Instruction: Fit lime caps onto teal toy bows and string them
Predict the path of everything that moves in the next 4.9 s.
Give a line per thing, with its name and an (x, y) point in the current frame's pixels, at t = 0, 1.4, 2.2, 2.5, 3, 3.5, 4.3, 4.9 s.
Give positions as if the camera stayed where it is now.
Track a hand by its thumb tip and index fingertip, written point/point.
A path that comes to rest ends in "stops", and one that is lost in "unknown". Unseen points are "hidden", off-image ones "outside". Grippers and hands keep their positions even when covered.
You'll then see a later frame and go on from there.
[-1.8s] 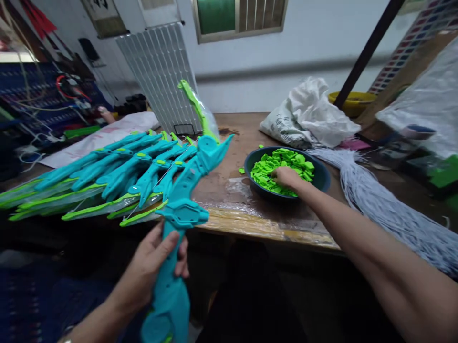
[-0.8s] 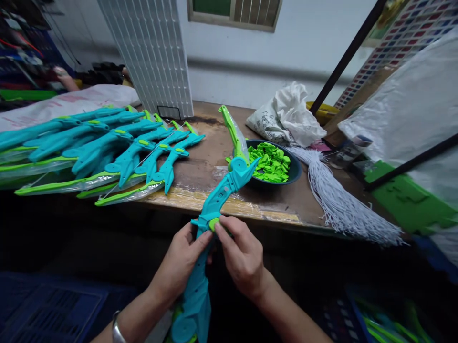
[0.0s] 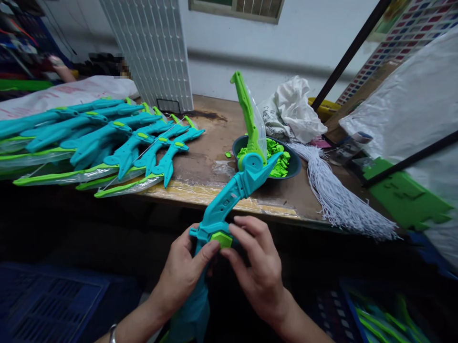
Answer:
teal toy bow with lime limbs: (213, 234) (173, 200) (180, 219) (190, 224) (201, 226) (207, 231) (206, 235) (206, 253)
lime plastic cap: (223, 239) hidden hidden hidden hidden (194, 226) (199, 243) (203, 265)
lime plastic cap: hidden hidden (196, 222) (202, 230) (212, 232) (220, 236) hidden hidden
left hand: (221, 237)/(216, 240) (167, 189)/(189, 194) (190, 205)/(198, 238) (199, 222)/(211, 252) (208, 219)/(217, 237) (204, 209)/(220, 217) (203, 237)/(207, 212) (208, 252)/(206, 237)
right hand: (229, 247)/(226, 226) (254, 158)/(254, 156) (206, 228)/(203, 220) (212, 233)/(208, 226) (220, 237)/(215, 230) (217, 244)/(218, 231) (197, 260)/(222, 263) (199, 279)/(215, 280)

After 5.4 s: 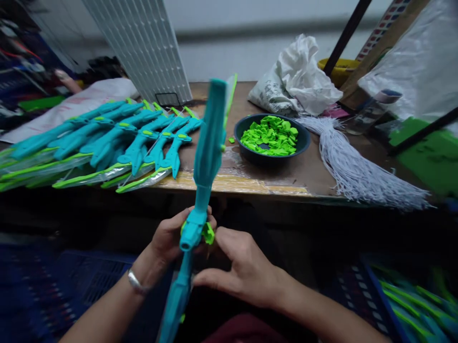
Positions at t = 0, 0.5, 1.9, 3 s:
teal toy bow with lime limbs: (194, 229) (200, 233) (234, 274) (221, 287)
lime plastic cap: (182, 227) hidden hidden (223, 293)
right hand: (195, 276)/(210, 257) (212, 244)/(204, 238) (230, 305)/(233, 294) (343, 159)/(344, 171)

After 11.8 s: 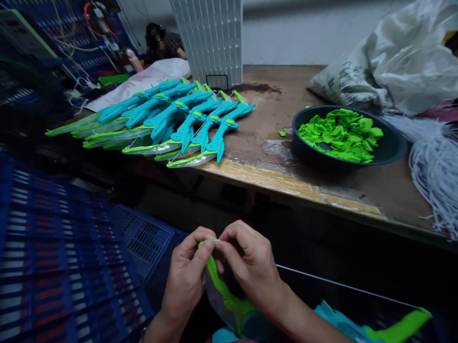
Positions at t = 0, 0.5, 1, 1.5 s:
right hand: (220, 240)/(222, 251) (224, 239)/(218, 247) (223, 244)/(214, 241) (227, 244)/(222, 238)

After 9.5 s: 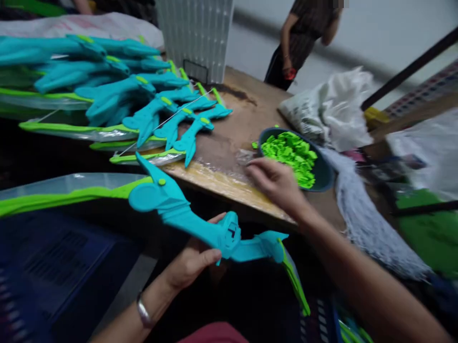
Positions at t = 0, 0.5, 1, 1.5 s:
teal toy bow with lime limbs: (228, 236) (190, 261) (193, 285) (200, 279)
left hand: (219, 247)/(223, 214) (188, 278)/(191, 242) (190, 303)/(193, 260) (200, 292)/(199, 259)
right hand: (252, 167)/(248, 169) (279, 163)/(288, 169) (288, 157)/(298, 162) (225, 250)/(221, 253)

